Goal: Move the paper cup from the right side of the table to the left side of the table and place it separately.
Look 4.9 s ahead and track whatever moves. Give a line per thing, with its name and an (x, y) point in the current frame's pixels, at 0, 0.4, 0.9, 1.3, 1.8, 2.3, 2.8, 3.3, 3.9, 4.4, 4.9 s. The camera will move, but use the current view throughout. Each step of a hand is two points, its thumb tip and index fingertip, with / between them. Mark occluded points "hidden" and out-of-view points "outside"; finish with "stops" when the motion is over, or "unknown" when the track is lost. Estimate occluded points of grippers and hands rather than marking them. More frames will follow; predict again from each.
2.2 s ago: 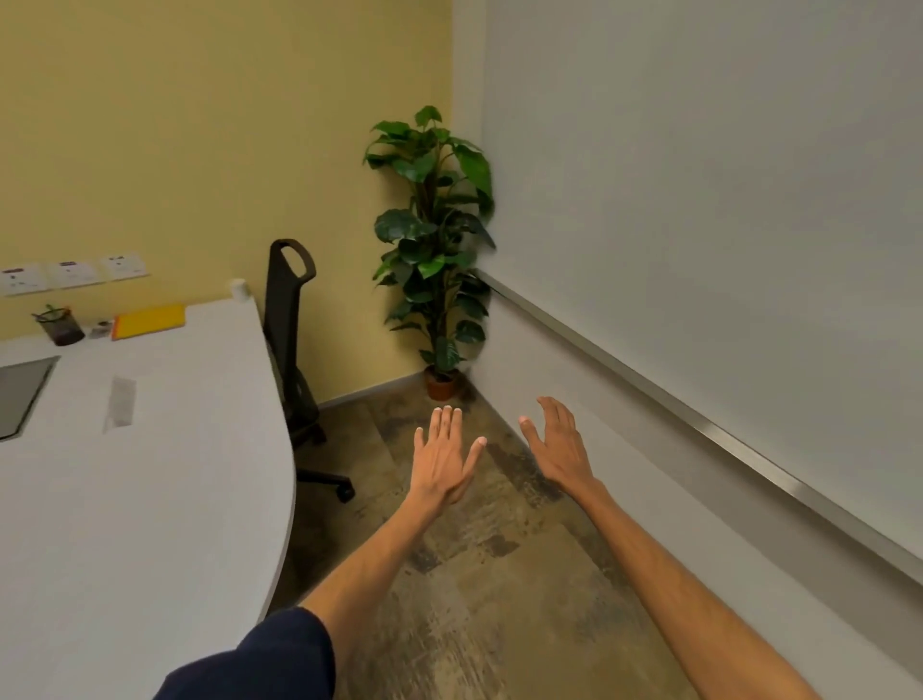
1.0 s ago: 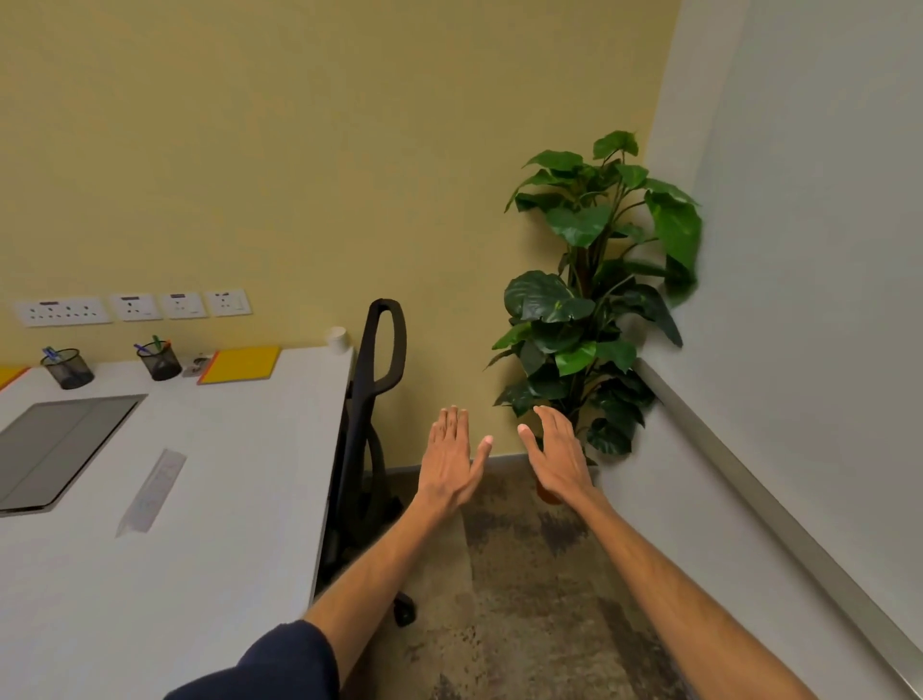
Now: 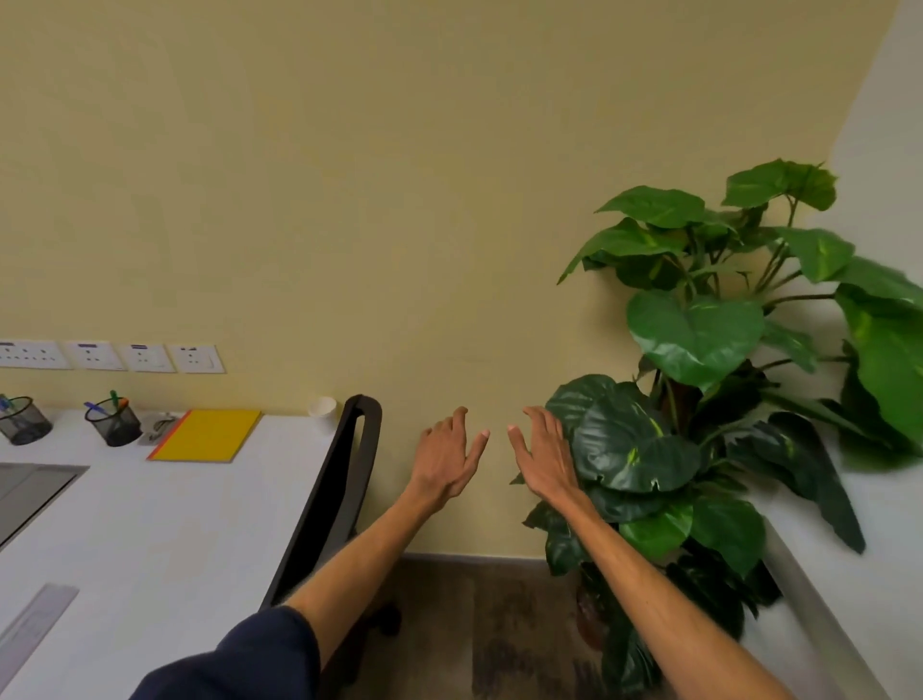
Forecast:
white paper cup: (323, 410) (323, 410) (323, 410) (323, 410) (323, 412) (318, 423) (266, 403) (218, 419) (157, 462) (123, 515) (43, 666)
white paper cup: (325, 417) (325, 417) (326, 420) (327, 423) (329, 426) (320, 438) (265, 416) (214, 433) (152, 479) (119, 535) (45, 695)
left hand: (485, 428)/(464, 411) (455, 350)/(443, 346) (348, 336)/(340, 337) (295, 374)/(289, 377) (341, 421)/(296, 398) (336, 417)/(309, 416) (290, 390)/(253, 390) (243, 419)/(202, 405) (193, 456)/(138, 450) (168, 500)/(92, 511) (115, 628)/(3, 685)
right hand: (513, 428)/(525, 412) (477, 367)/(485, 358) (386, 349)/(391, 343) (345, 384)/(342, 368) (332, 414)/(323, 392) (330, 425)/(326, 424) (279, 408)/(269, 400) (218, 412)/(216, 407) (173, 452)/(145, 445) (132, 500)/(109, 503) (60, 637)/(21, 656)

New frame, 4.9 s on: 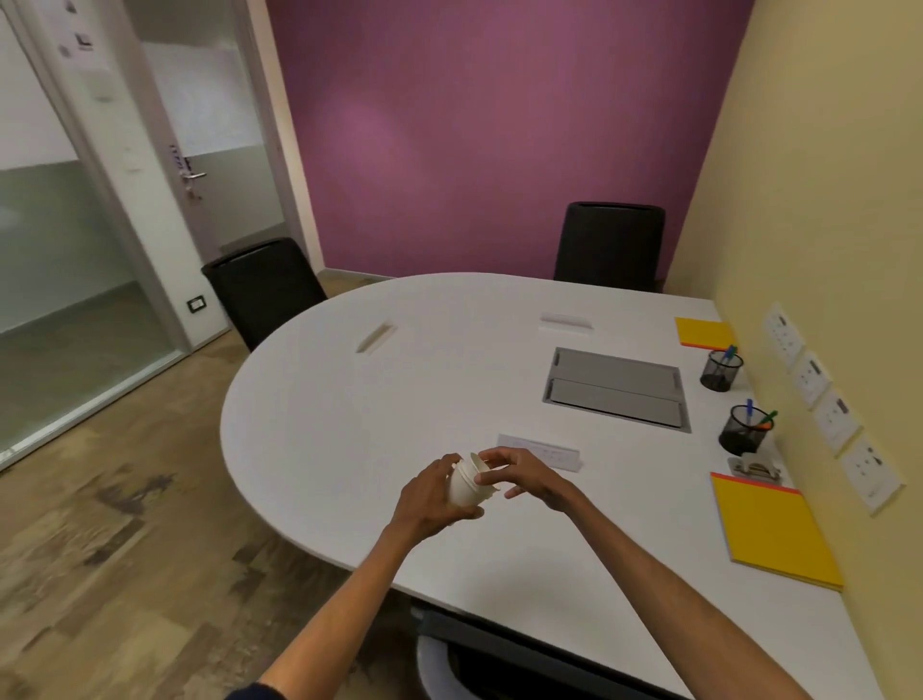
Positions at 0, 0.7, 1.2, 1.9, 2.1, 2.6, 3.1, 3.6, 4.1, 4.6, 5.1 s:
white paper cup: (475, 476) (374, 445) (427, 430) (470, 422) (472, 426) (474, 428) (476, 431) (476, 431) (476, 431) (476, 431) hidden
white paper cup: hidden (339, 457) (345, 438) (405, 397) (415, 396) (419, 392) (405, 370) (327, 355) (248, 349) (242, 337) (334, 336)
white paper cup: (466, 485) (336, 464) (343, 445) (402, 402) (411, 400) (416, 396) (401, 375) (321, 360) (242, 354) (224, 353) (254, 346)
left hand: (485, 510)/(464, 461) (348, 484)/(339, 447) (349, 462)/(343, 428) (407, 416)/(404, 389) (415, 412)/(414, 387) (420, 406)/(418, 384) (407, 383)/(404, 362) (331, 368)/(326, 348) (251, 363)/(250, 342) (231, 360)/(231, 342) (258, 353)/(257, 339)
right hand: (477, 478)/(477, 462) (371, 444)/(394, 429) (412, 428)/(442, 414) (451, 423)/(482, 404) (453, 428)/(483, 408) (450, 429)/(485, 407) (403, 359)/(411, 366) (323, 357)/(334, 356) (249, 351)/(257, 350) (253, 338)/(257, 331) (321, 341)/(348, 338)

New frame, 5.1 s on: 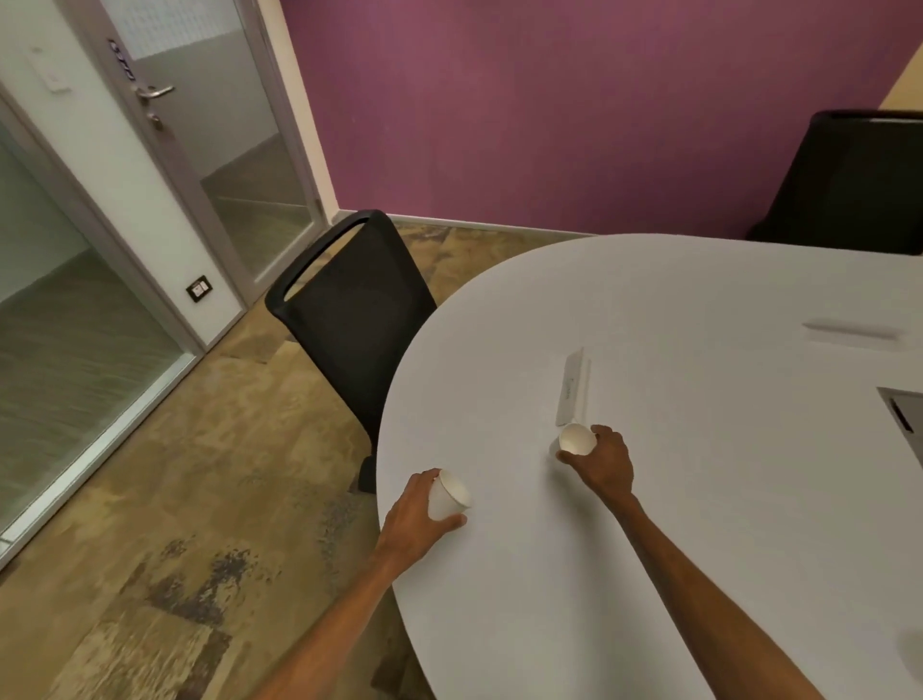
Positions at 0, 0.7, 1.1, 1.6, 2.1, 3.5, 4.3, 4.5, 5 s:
white paper cup: (447, 497) (421, 453) (367, 372) (252, 246) (243, 193) (400, 137) (542, 135) (577, 140) (644, 140)
left hand: (468, 517)/(442, 472) (435, 472)/(418, 434) (375, 391)/(366, 352) (264, 266)/(246, 228) (256, 208)/(241, 181) (396, 151)/(404, 135) (534, 150)/(548, 136) (567, 153)/(583, 139) (630, 152)/(651, 139)
right hand: (554, 456)/(589, 438) (532, 442)/(576, 420) (436, 350)/(479, 333) (271, 234)/(299, 231) (231, 187)/(250, 186) (390, 136)/(410, 136) (534, 127)/(552, 132) (569, 131)/(587, 138) (635, 131)/(655, 137)

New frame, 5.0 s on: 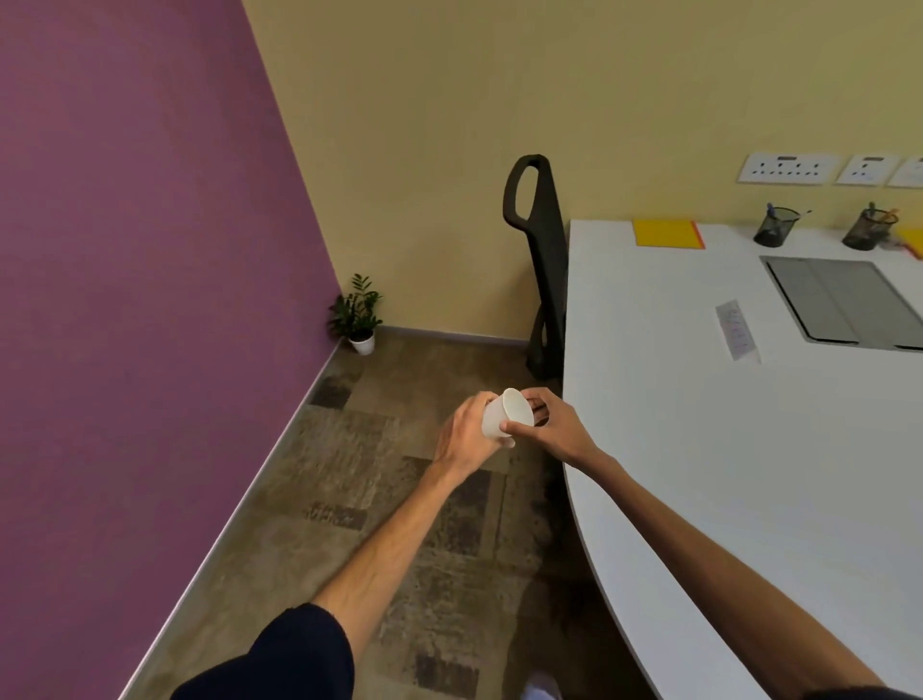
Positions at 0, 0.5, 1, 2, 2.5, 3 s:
white paper cup: (508, 414) (577, 334) (659, 317) (756, 354) (761, 358) (763, 358)
left hand: (515, 446)/(495, 401) (579, 358)/(572, 325) (655, 337)/(656, 307) (695, 349)/(710, 329) (690, 354)/(701, 334) (680, 360)/(695, 341)
right hand: (503, 423)/(519, 395) (573, 337)/(593, 325) (654, 317)/(676, 314) (735, 348)/(776, 357) (741, 355)/(781, 362) (740, 354)/(789, 363)

